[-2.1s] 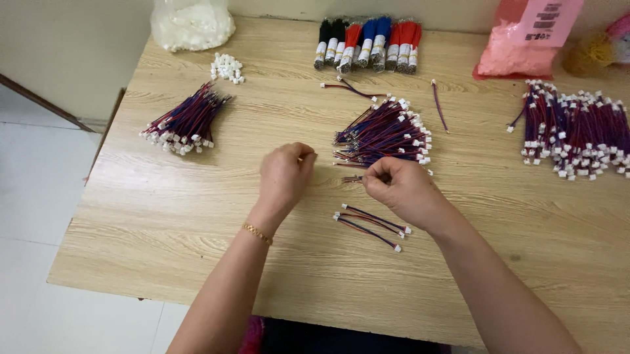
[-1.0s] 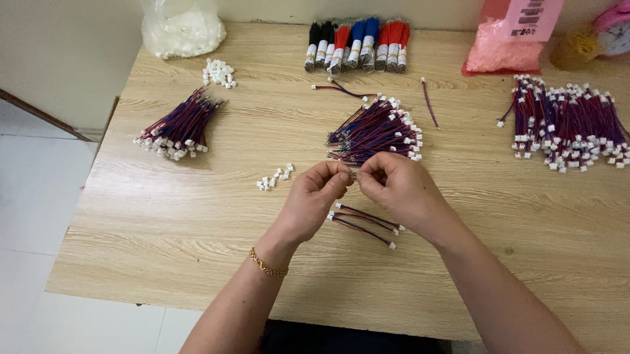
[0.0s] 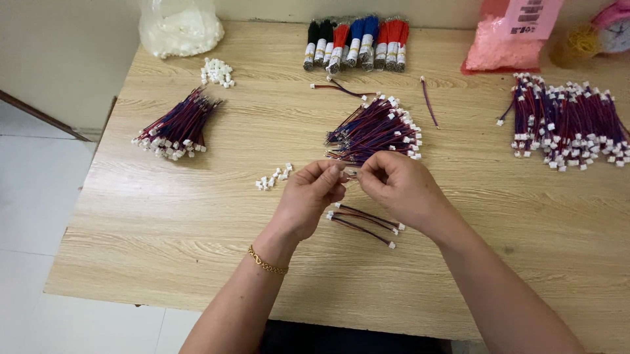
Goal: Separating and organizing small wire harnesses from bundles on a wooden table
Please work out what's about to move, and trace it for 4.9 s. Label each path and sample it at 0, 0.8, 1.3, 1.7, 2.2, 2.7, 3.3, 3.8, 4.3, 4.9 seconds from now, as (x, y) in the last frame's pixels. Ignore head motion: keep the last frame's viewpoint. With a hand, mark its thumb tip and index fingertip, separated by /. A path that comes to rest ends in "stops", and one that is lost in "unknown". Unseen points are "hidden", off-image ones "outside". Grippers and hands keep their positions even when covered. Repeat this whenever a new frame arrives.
red and blue wire harness: (353, 175) (355, 176) (355, 178) (355, 176) (353, 174) (353, 171) (355, 172) (357, 173) (367, 214) (368, 214)
left hand: (338, 165)/(343, 166) (340, 168)/(345, 172) (345, 171)/(348, 174) (348, 172)/(351, 177) (340, 164)/(344, 167) (341, 163)/(343, 163) (343, 166)/(343, 163) (353, 170)/(352, 163) (335, 202)/(335, 200) (355, 187)/(356, 178)
right hand: (360, 176)/(363, 181) (359, 183)/(363, 186) (359, 183)/(364, 183) (356, 179)/(360, 180) (359, 178)/(356, 176) (358, 174)/(361, 176) (366, 173)/(368, 176) (365, 176)/(368, 182) (421, 173)/(421, 165) (396, 171)/(394, 162)

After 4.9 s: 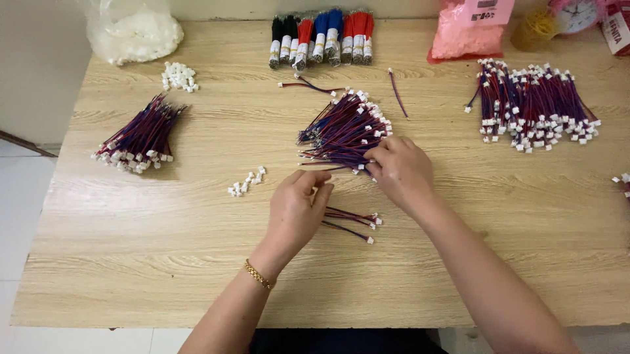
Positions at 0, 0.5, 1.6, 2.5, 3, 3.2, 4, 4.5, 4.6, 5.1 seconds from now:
red and blue wire harness: (341, 168) (356, 174) (332, 170) (328, 175) (327, 177) (326, 177) (332, 179) stops
small white plastic connector: hidden hidden hidden (258, 173) (258, 173) (258, 173) (260, 171) (260, 170) (260, 170) (281, 172)
left hand: (329, 187)/(329, 178) (351, 177)/(361, 172) (320, 170)/(325, 170) (320, 170)/(323, 171) (318, 173)/(325, 176) (320, 174)/(324, 178) (279, 165)/(280, 159) (268, 177)/(260, 166) (264, 174)/(260, 168) (264, 178)/(264, 172)
right hand: (370, 167)/(368, 158) (359, 174)/(359, 166) (342, 175)/(344, 178) (336, 175)/(337, 174) (334, 182)/(338, 183) stops

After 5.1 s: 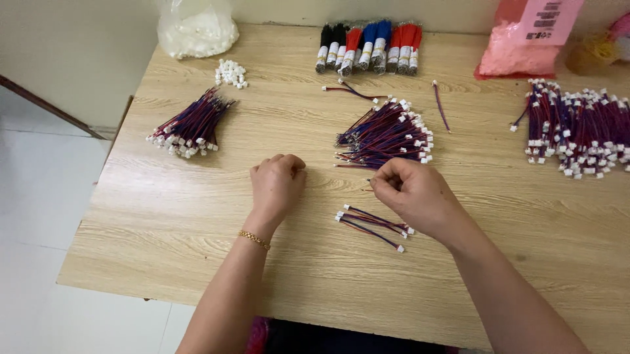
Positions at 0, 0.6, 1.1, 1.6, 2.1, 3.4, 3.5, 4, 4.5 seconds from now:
small white plastic connector: (319, 170) (352, 175) (357, 176) (363, 180) (367, 182) (365, 176) (365, 174) (368, 176) (371, 181)
left hand: (300, 175)/(301, 168) (346, 177)/(353, 167) (351, 179)/(357, 166) (356, 182)/(363, 172) (359, 183)/(365, 174) (359, 176)/(365, 171) (359, 175)/(366, 169) (360, 177)/(367, 170) (366, 181)/(370, 174)
right hand: (375, 187)/(377, 189) (379, 185)/(384, 188) (376, 187)/(380, 189) (375, 186)/(379, 191) (378, 185)/(381, 190) (377, 184)/(378, 181) (377, 180)/(380, 182) (384, 178)/(387, 183) (383, 182)/(385, 188)

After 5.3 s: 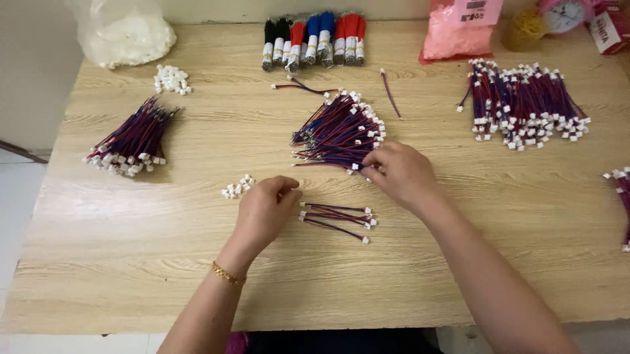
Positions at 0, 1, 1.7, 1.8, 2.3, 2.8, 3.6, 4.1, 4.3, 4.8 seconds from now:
red and blue wire harness: (340, 164) (344, 163) (326, 146) (327, 154) (341, 157) (331, 165) (328, 165) (332, 164) stops
left hand: (296, 195)/(297, 187) (338, 172)/(337, 154) (323, 146)/(329, 143) (327, 153)/(333, 153) (310, 169)/(315, 172) (326, 168)/(330, 171) (319, 170)/(320, 166) (328, 167)/(327, 163) (326, 160)/(326, 160) (327, 157)/(325, 157)
right hand: (367, 173)/(365, 164) (358, 165)/(356, 165) (348, 170)/(343, 154) (354, 146)/(345, 141) (370, 139)/(374, 127) (337, 170)/(336, 164) (344, 173)/(341, 175) (342, 168)/(340, 171) (340, 166)/(335, 169) (342, 166)/(339, 168)

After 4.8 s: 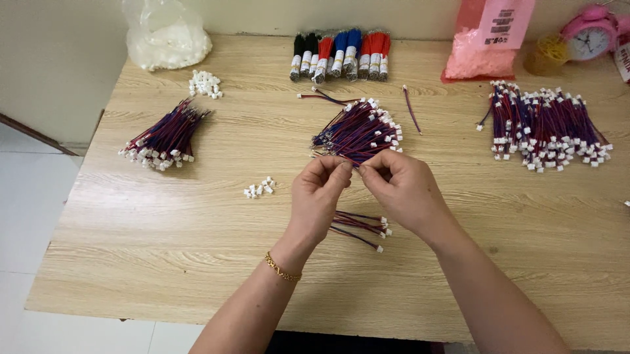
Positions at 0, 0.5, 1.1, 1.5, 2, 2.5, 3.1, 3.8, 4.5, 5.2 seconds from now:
red and blue wire harness: (355, 166) (349, 168) (349, 178) (341, 183) (339, 185) (351, 183) (351, 189) stops
left hand: (350, 163)/(348, 164) (338, 163)/(341, 164) (327, 168)/(330, 166) (280, 177)/(279, 169) (274, 190)/(272, 182) (288, 184)/(288, 182) (319, 206)/(318, 202) (334, 183)/(340, 180) (327, 180)/(336, 178) (337, 182)/(342, 182)
right hand: (364, 173)/(362, 174) (359, 173)/(349, 166) (354, 179)/(352, 179) (343, 182)/(343, 180) (343, 182)/(341, 181) (354, 180)/(352, 179) (353, 189)/(352, 187) (351, 188)/(353, 190) (350, 191)/(352, 191) (346, 189)/(351, 192)

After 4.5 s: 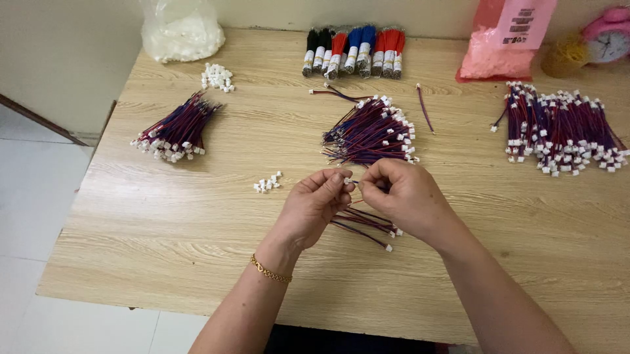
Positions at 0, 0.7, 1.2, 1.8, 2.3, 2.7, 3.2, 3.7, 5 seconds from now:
red and blue wire harness: (357, 184) (359, 186) (356, 175) (360, 176) (361, 177) (363, 180) (363, 203) stops
red and blue wire harness: hidden hidden hidden hidden hidden hidden hidden (378, 143) (383, 162)
small white plastic connector: (348, 181) (349, 176) (350, 173) (351, 176) (352, 177) (360, 179) hidden hidden hidden
left hand: (339, 175)/(348, 174) (349, 179)/(353, 179) (345, 165)/(352, 165) (345, 169)/(352, 169) (346, 170)/(354, 170) (354, 175)/(359, 175) (333, 195)/(332, 191) (343, 193)/(345, 184) (379, 165)/(386, 165)
right hand: (362, 187)/(365, 188) (359, 186)/(364, 189) (363, 182)/(358, 179) (368, 179)/(371, 184) (372, 181)/(374, 185) (367, 183)/(370, 190) (406, 181)/(406, 175) (392, 144)/(391, 139) (388, 168)/(388, 160)

